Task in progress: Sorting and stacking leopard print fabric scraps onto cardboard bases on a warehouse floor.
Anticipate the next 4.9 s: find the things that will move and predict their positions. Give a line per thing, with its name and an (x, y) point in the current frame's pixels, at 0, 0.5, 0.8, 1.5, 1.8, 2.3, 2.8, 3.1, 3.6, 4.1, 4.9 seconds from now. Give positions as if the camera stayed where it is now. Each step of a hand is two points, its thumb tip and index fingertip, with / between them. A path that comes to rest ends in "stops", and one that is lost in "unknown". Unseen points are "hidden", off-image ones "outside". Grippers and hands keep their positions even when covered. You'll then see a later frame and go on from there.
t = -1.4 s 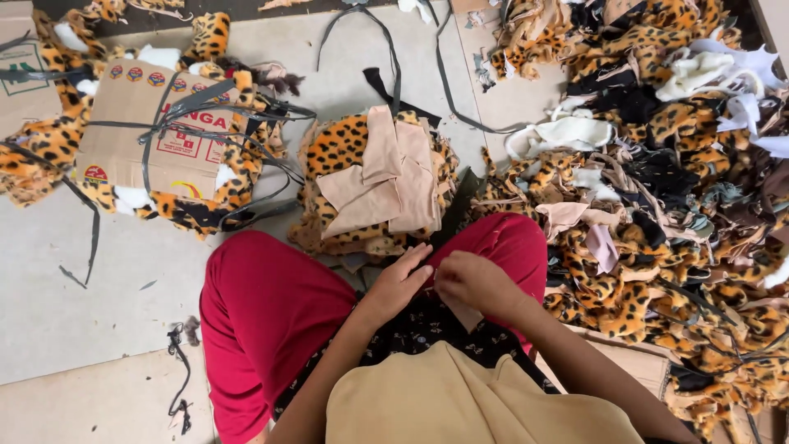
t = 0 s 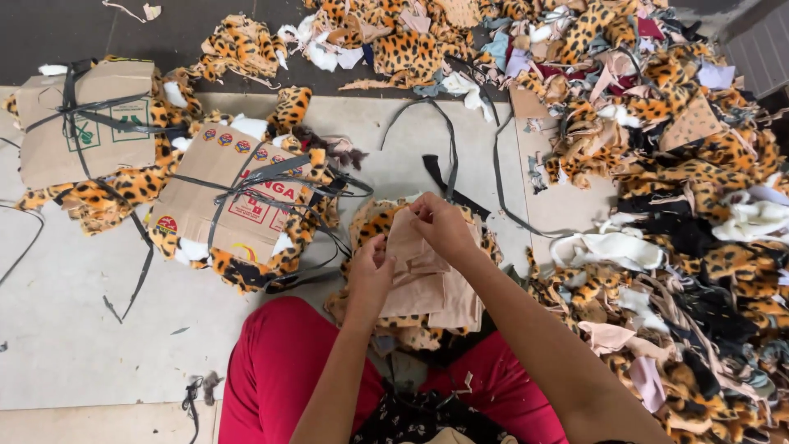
peach-beige fabric strip: (610, 337) (610, 337) (610, 337) (588, 326) (574, 330) (486, 330) (398, 235) (393, 225) (392, 229) (384, 231) (384, 231)
leopard print fabric strip: hidden hidden hidden hidden hidden hidden hidden hidden hidden (615, 309) (586, 347)
left hand: (395, 258)/(384, 236) (417, 286)/(404, 243) (519, 323)/(531, 290) (597, 339)/(594, 322) (570, 336)/(568, 328) (462, 338)/(463, 336) (374, 243)/(362, 233) (386, 249)/(368, 225) (404, 267)/(388, 237) (539, 342)/(547, 306) (566, 334)/(555, 323)
right hand: (415, 227)/(412, 214) (411, 258)/(409, 236) (534, 307)/(536, 288) (586, 334)/(587, 326) (579, 331)/(572, 323) (529, 321)/(521, 320) (431, 222)/(425, 217) (395, 247)/(393, 218) (399, 265)/(401, 228) (549, 331)/(558, 310) (580, 349)/(578, 340)

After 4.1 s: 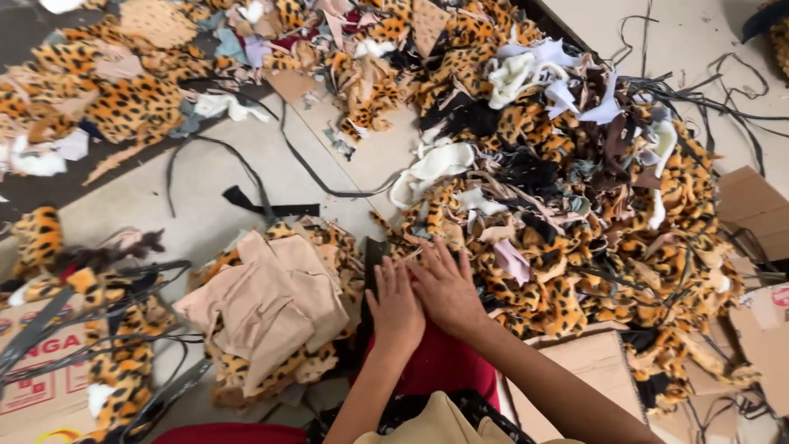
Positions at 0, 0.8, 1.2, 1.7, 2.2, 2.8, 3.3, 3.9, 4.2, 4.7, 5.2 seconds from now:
leopard print fabric strip: (446, 229) (443, 277) (387, 344) (380, 357) (347, 366) (294, 403) (291, 305) (286, 280) (290, 277) (295, 292) (295, 292)
left hand: (412, 297)/(401, 261) (414, 283)/(414, 272) (389, 352)/(395, 330) (381, 405)/(396, 400) (339, 414)/(341, 394) (297, 436)/(298, 420) (306, 360)/(302, 344) (280, 335)/(265, 317) (295, 313)/(266, 295) (331, 292)/(294, 265) (444, 230)/(424, 209)
right hand: (409, 285)/(407, 261) (443, 281)/(440, 272) (399, 363)/(395, 368) (386, 329)/(374, 292) (344, 343)/(315, 319) (288, 401)/(237, 377) (270, 241)/(248, 233) (263, 318)/(246, 283) (274, 320)/(253, 283) (314, 305)/(292, 258) (457, 187)/(457, 174)

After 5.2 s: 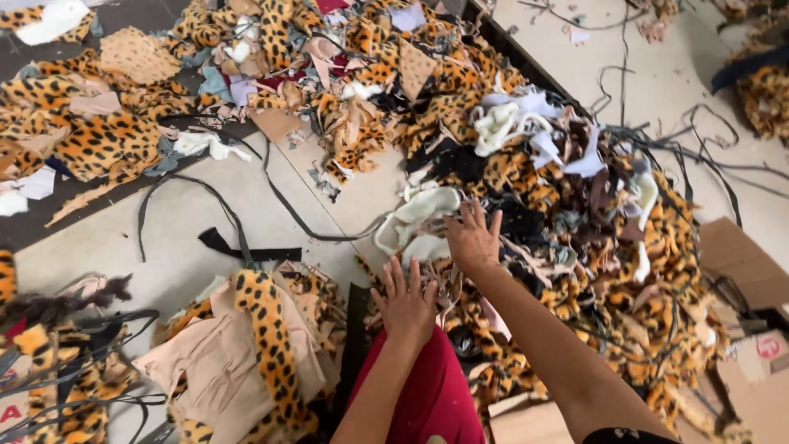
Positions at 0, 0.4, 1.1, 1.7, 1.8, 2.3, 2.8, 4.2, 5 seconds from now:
white fleece strip with thin tail: (419, 213) (410, 216) (351, 345) (233, 375) (223, 374) (221, 358) (229, 334) (222, 355) (222, 355)
wide white fleece scrap: (429, 248) (429, 248) (429, 248) (429, 248) (429, 248) (429, 248) (429, 248) (429, 248) (410, 372)
left hand: (433, 281)/(412, 257) (412, 265)/(391, 248) (336, 360)/(340, 325) (235, 437)/(234, 406) (233, 437)/(233, 403) (237, 426)/(210, 404) (261, 370)/(231, 351) (441, 298)/(421, 279) (394, 405)/(401, 375)
right hand: (446, 232)/(446, 218) (428, 239)/(430, 222) (375, 381)/(352, 389) (233, 342)/(231, 325) (220, 342)/(217, 321) (220, 362)/(198, 329) (238, 374)/(228, 337) (467, 254)/(474, 252) (438, 393)/(427, 387)

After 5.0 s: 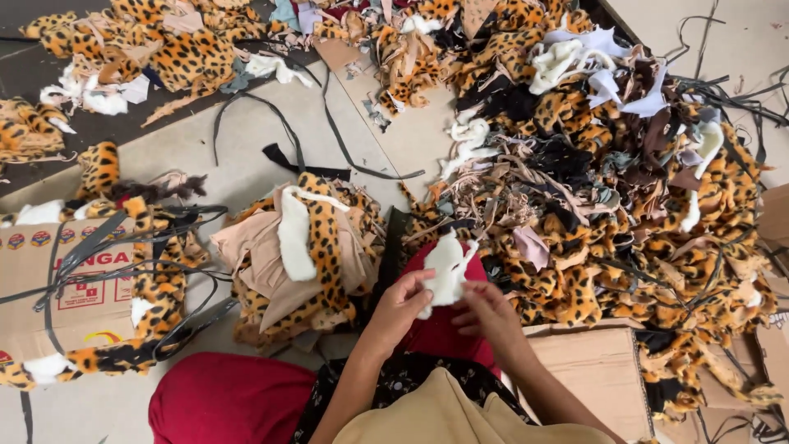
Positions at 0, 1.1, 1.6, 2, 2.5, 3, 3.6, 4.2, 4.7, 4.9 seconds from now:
wide white fleece scrap: (445, 271) (266, 267) (273, 270) (268, 266) (269, 261) (276, 259) (274, 275) stops
dark green fabric strip: (393, 249) (393, 249) (393, 249) (393, 249) (393, 249) (393, 249) (393, 249) (393, 244) (385, 250) (386, 296)
left hand: (429, 290)/(437, 273) (283, 319)/(277, 294) (312, 316)/(295, 295) (306, 322)/(295, 300) (315, 303)/(287, 280) (335, 301)/(295, 276) (370, 292)/(344, 264) (398, 328)/(381, 298) (371, 318)/(357, 291) (387, 316)/(372, 281)
right hand: (468, 294)/(459, 291) (250, 234)/(234, 229) (253, 249)/(241, 234) (268, 292)/(244, 262) (277, 279)/(258, 253) (285, 269)/(261, 242) (343, 252)/(326, 227) (390, 250)/(416, 257) (390, 250)/(391, 249) (385, 271)/(380, 271)

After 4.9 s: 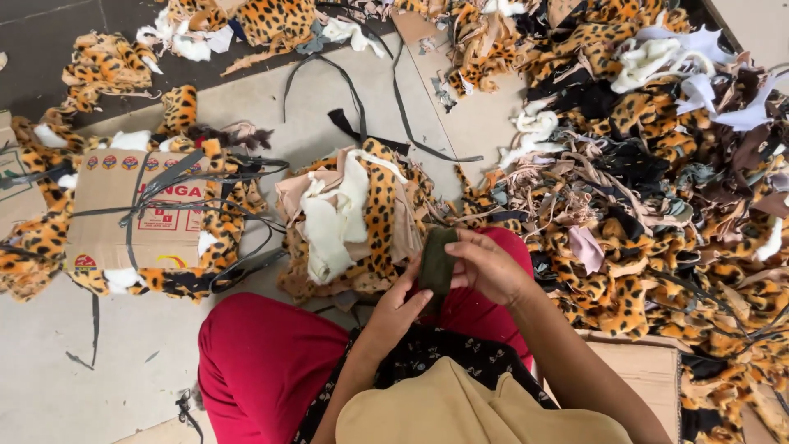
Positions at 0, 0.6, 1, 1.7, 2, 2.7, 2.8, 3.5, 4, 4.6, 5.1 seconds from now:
dark green fabric strip: (435, 266) (396, 243) (364, 210) (365, 203) (364, 201) (355, 193) (354, 189) (361, 207) stops
pale pink fabric scrap: (584, 249) (584, 249) (584, 249) (584, 249) (584, 249) (584, 249) (584, 249) (584, 249) (584, 249) (570, 229) (550, 253)
left hand: (433, 286)/(420, 252) (396, 294)/(404, 272) (365, 274)/(351, 253) (373, 266)/(371, 248) (382, 260)/(358, 232) (388, 256)/(363, 225) (387, 256)/(363, 225) (475, 272)/(470, 243) (503, 263)/(490, 234) (559, 247)/(552, 235) (494, 267)/(496, 251)
right hand: (440, 242)/(434, 242) (388, 191)/(393, 174) (353, 156)/(348, 149) (367, 234)/(360, 199) (364, 219)/(353, 187) (343, 219)/(329, 189) (342, 219)/(327, 189) (469, 239)/(474, 210) (496, 241)/(507, 215) (559, 260)/(562, 246) (558, 251)/(556, 241)

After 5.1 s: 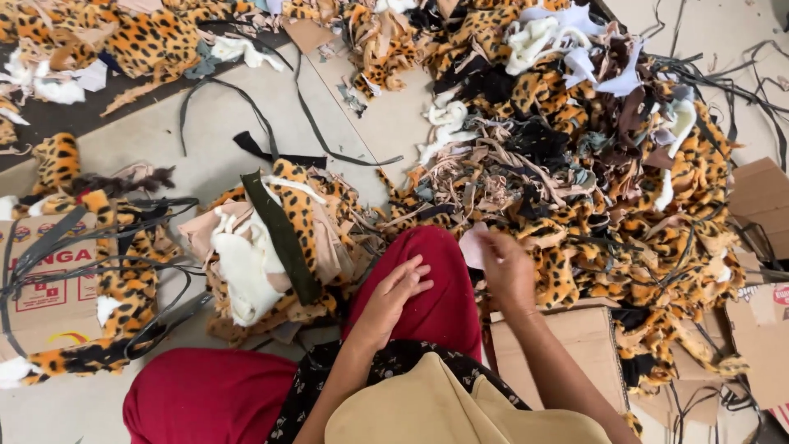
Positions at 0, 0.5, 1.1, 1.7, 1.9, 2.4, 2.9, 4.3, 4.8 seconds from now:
pale pink fabric scrap: (473, 247) (486, 236) (415, 288) (385, 288) (383, 292) (382, 290) (323, 327) (254, 230) (264, 226)
left hand: (417, 275)/(420, 256) (422, 269)/(422, 251) (391, 287)/(394, 267) (367, 294)/(370, 270) (365, 298)/(370, 273) (354, 305)/(350, 273) (312, 335)/(317, 306) (256, 276)/(222, 257) (285, 280)/(249, 259)
right hand: (479, 243)/(476, 234) (481, 247)/(489, 241) (437, 286)/(431, 276) (396, 286)/(397, 278) (394, 288)/(396, 269) (386, 275)/(383, 274) (296, 326)/(294, 327) (232, 250)/(217, 221) (244, 258)/(234, 231)

